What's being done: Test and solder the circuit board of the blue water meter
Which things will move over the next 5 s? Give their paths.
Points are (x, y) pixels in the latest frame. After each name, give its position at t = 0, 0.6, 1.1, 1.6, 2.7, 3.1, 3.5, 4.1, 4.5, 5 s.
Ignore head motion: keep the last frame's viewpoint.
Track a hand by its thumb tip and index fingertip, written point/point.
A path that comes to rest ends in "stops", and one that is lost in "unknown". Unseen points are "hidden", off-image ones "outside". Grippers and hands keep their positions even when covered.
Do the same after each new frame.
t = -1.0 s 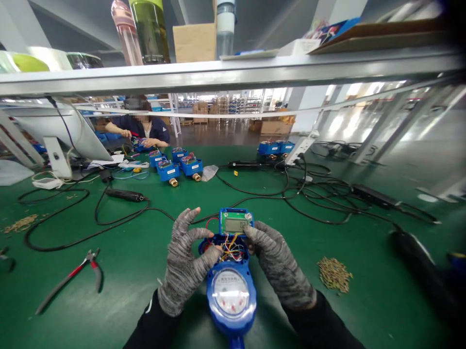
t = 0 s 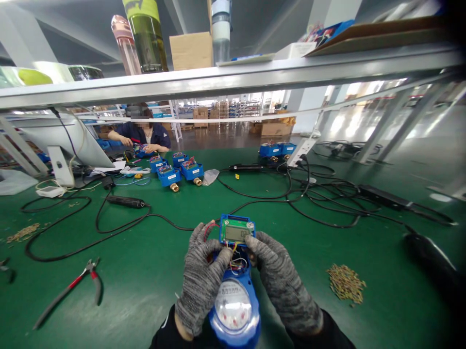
blue water meter: (234, 299) (232, 300) (233, 300) (236, 307) (240, 302) (238, 304) (241, 305) stops
green circuit board with LCD in blue tray: (237, 231) (237, 233) (237, 245) (237, 248) (230, 248) (233, 250) stops
left hand: (226, 248)/(228, 252) (231, 255)/(232, 248) (240, 266)/(227, 234) (240, 269)/(216, 229) (231, 265)/(216, 225) (221, 285)/(211, 225) (237, 267)/(220, 226) (235, 266)/(220, 229) (236, 267)/(220, 229) (237, 267)/(224, 233)
right hand: (246, 237)/(242, 240) (247, 237)/(241, 244) (249, 246)/(234, 240) (247, 251)/(242, 258) (241, 248)/(261, 267) (243, 248)/(259, 267) (242, 249)/(258, 267) (265, 243)/(257, 232) (257, 257)/(256, 254) (256, 263)/(252, 259)

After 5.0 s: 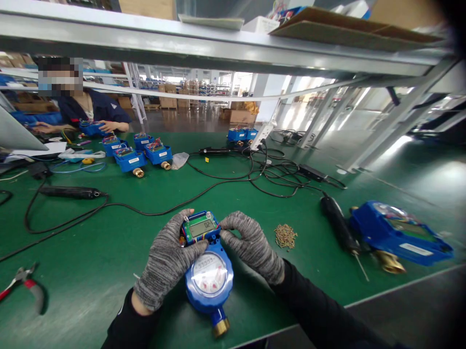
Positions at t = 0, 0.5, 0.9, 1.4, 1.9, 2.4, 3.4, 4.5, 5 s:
left hand: (205, 239)/(193, 212) (205, 240)/(192, 212) (206, 240)/(193, 212) (206, 238)/(193, 212) (207, 236)/(188, 206) (186, 250)/(183, 215) (174, 229)/(176, 227) (188, 247)/(185, 220) (197, 241)/(189, 214)
right hand: (222, 233)/(219, 230) (215, 243)/(207, 206) (213, 239)/(202, 211) (206, 234)/(195, 212) (196, 246)/(188, 205) (198, 245)/(194, 217) (198, 248)/(193, 219) stops

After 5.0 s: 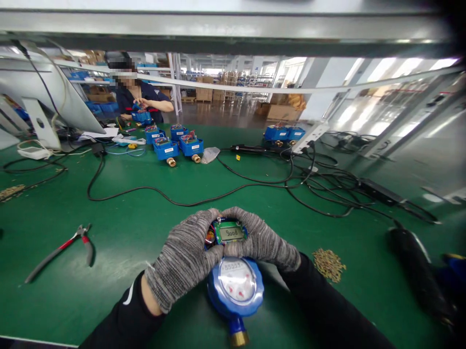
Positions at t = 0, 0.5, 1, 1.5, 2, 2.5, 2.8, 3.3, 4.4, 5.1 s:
green circuit board with LCD in blue tray: (231, 232) (229, 233) (227, 235) (232, 233) (230, 232) (227, 231) (224, 229) (226, 230) (223, 228) (223, 226)
left hand: (223, 245)/(218, 214) (218, 259)/(220, 220) (219, 243)/(216, 218) (220, 251)/(230, 239) (216, 248)/(228, 239) (213, 251)/(225, 236) (214, 251)/(224, 235) (220, 251)/(227, 234) stops
right hand: (222, 255)/(218, 219) (219, 252)/(218, 222) (217, 254)/(216, 221) (253, 258)/(254, 218) (261, 269)/(256, 243) (251, 262)/(240, 242) (243, 262)/(231, 243) (247, 261)/(235, 246) (243, 260)/(229, 246) (244, 258)/(229, 245)

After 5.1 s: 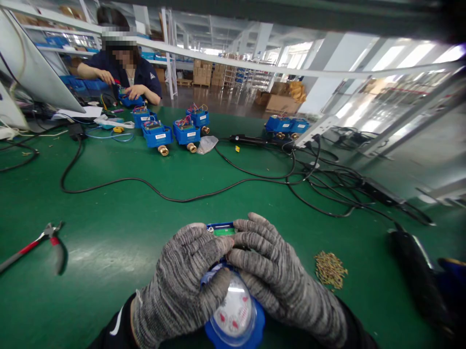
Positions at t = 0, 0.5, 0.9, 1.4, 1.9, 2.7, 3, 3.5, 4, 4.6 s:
green circuit board with LCD in blue tray: (223, 234) (225, 234) (227, 237) (230, 241) stops
left hand: (219, 265)/(227, 243) (219, 266)/(227, 244) (219, 266)/(227, 245) (215, 266)/(228, 244) (209, 272)/(229, 249) (189, 238)/(195, 232) (188, 234)/(188, 227) (195, 242)/(204, 233) (197, 244)/(206, 230) (200, 246)/(209, 244)
right hand: (247, 273)/(230, 259) (250, 277)/(233, 260) (255, 275)/(237, 260) (251, 250)/(245, 218) (227, 254)/(231, 224) (229, 256)/(231, 224) stops

